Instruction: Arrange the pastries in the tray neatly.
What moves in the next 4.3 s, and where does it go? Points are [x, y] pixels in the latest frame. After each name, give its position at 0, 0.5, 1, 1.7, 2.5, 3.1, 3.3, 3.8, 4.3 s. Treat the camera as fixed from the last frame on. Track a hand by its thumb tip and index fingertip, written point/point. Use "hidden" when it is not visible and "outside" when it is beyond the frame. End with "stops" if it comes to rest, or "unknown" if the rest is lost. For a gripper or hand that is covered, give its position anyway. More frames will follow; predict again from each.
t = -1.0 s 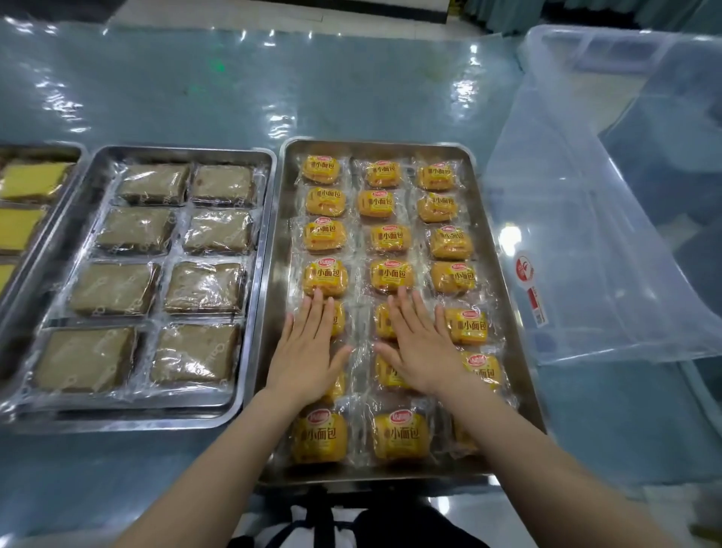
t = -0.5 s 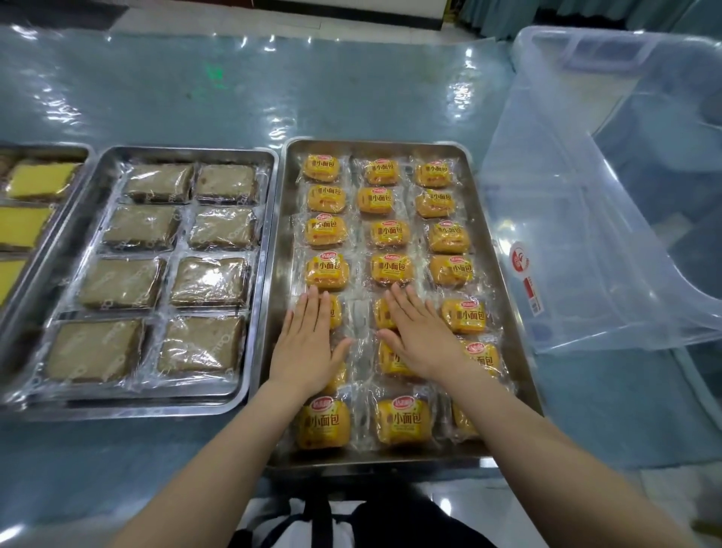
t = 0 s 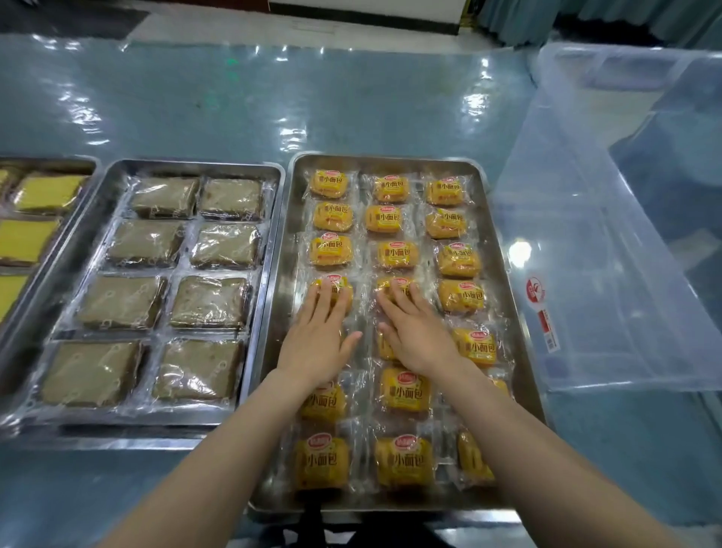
left hand: [359, 327]/[343, 283] [357, 312]/[346, 283] [357, 271]/[339, 237] [359, 239]/[343, 204] [365, 215]/[349, 184] [371, 223]/[359, 189] [368, 238]/[357, 201] [368, 257]/[357, 219] [351, 304]/[329, 260]
right hand: [378, 320]/[378, 287] [384, 296]/[383, 281] [383, 270]/[385, 243] [374, 235]/[374, 208] [373, 205]/[384, 178] [421, 211]/[423, 194] [428, 211]/[440, 183] [428, 232]/[439, 204] [441, 300]/[455, 268]

